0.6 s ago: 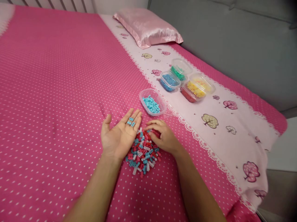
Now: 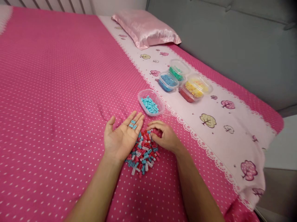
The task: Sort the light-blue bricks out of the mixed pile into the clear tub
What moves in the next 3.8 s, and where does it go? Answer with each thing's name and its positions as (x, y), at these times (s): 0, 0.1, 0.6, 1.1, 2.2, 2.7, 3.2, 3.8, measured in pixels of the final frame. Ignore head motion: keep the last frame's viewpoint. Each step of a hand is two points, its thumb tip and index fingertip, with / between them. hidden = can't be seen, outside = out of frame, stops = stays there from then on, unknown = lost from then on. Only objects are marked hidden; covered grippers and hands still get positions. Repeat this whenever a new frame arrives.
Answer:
handful of light-blue bricks: (133, 125) (133, 124) (134, 125) (133, 126) (131, 127) (123, 125) (121, 127) hidden
left hand: (117, 116)/(135, 112) (117, 116)/(135, 112) (119, 116)/(136, 112) (119, 116)/(135, 114) (117, 117)/(133, 114) (106, 117)/(119, 113) (111, 117)/(121, 115) (138, 134)/(137, 130)
right hand: (153, 133)/(147, 130) (152, 134)/(147, 131) (165, 120)/(166, 119) (175, 117)/(177, 113) (152, 130)/(151, 127) (155, 127)/(152, 126) (148, 135)/(146, 132) (154, 128)/(152, 127)

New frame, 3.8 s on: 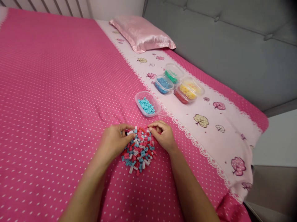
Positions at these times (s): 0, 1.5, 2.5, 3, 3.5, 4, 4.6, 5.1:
handful of light-blue bricks: hidden (124, 131) (126, 130) (123, 127) (138, 134) (135, 131) (122, 128) (123, 129)
left hand: (135, 133)/(134, 130) (138, 130)/(137, 127) (139, 127)/(136, 129) (122, 122)/(127, 120) (135, 123)/(148, 126) (130, 120)/(143, 121) (119, 120)/(123, 120) (120, 120)/(125, 120)
right hand: (151, 128)/(148, 127) (150, 128)/(148, 127) (148, 132)/(145, 128) (147, 133)/(144, 130) (153, 128)/(152, 126) (155, 127)/(152, 125) (155, 131)/(151, 131) (152, 137)/(151, 134)

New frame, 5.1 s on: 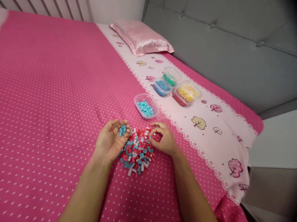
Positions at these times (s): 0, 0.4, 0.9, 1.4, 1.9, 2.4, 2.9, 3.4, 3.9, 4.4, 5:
handful of light-blue bricks: (123, 131) (134, 136) (139, 137) hidden hidden hidden (124, 133) (123, 129) (126, 134) (127, 135) (128, 136)
left hand: (119, 122)/(125, 122) (135, 128)/(144, 129) (139, 129)/(147, 130) (120, 117)/(121, 127) (137, 136)/(138, 136) (138, 140)/(140, 136) (141, 130)/(138, 129) (122, 122)/(128, 121) (142, 132)/(141, 132) (138, 139)/(141, 136) (141, 133)/(141, 132)
right hand: (151, 139)/(150, 136) (152, 135)/(154, 133) (155, 133)/(153, 130) (138, 146)/(136, 142) (152, 130)/(149, 129) stops

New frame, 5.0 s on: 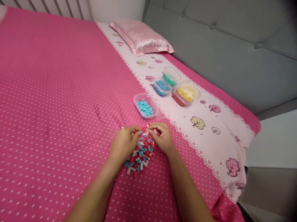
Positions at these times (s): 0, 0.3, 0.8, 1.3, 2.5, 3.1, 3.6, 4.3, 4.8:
handful of light-blue bricks: (127, 135) (128, 136) (126, 132) hidden (121, 134) (123, 130) (130, 139) (154, 105) hidden
left hand: (140, 132)/(141, 132) (138, 125)/(137, 128) (129, 122)/(135, 123) (143, 139)/(142, 136) (130, 123)/(130, 124) (112, 120)/(124, 116) (117, 129)/(126, 112) (55, 111)/(69, 90) (115, 168)/(120, 133)
right hand: (151, 130)/(148, 129) (150, 130)/(149, 129) (150, 130)/(148, 129) (151, 130)/(148, 129) (150, 130)/(149, 129) (159, 125)/(156, 118) (143, 129)/(130, 119) (167, 92)/(149, 92) (146, 159)/(158, 121)

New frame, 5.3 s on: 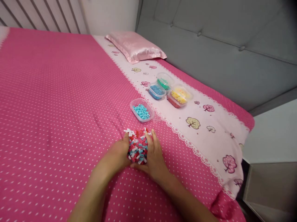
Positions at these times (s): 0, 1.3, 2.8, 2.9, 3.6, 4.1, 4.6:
pile of mixed red, white and blue bricks: (139, 147) (140, 141) (143, 140) (137, 136) (142, 141) stops
left hand: (134, 158)/(133, 135) (136, 145)/(138, 132) (111, 124)/(109, 119) (116, 125)/(116, 121) (132, 130)/(134, 129) (136, 131)/(137, 131) (142, 136)/(138, 125)
right hand: (131, 165)/(146, 133) (141, 145)/(136, 132) (126, 141)/(124, 143) (128, 140)/(128, 142) (151, 121)/(148, 125) (143, 126)/(141, 127) (147, 125)/(145, 128)

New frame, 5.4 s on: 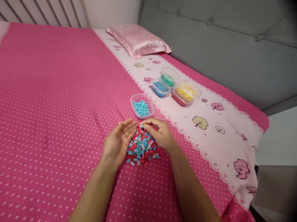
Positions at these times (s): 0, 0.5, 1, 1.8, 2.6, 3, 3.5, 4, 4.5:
small bunch of light-blue bricks: (142, 126) (121, 132) (121, 132) (132, 133) (121, 132) (125, 132) (136, 134) (121, 134) (122, 134)
left hand: (123, 123)/(132, 120) (115, 126)/(122, 122) (117, 125)/(123, 122) (123, 123)/(137, 121) (113, 125)/(120, 123) (115, 124)/(126, 122) (126, 122)/(144, 123) (115, 126)/(120, 126) (117, 127)/(122, 127)
right hand: (144, 125)/(140, 125) (146, 132)/(148, 129) (144, 134)/(145, 133) (152, 121)/(148, 119) (152, 139)/(149, 135) (153, 131)/(153, 126) (147, 129)/(145, 121) (157, 142)/(156, 137) (153, 140)/(153, 138)

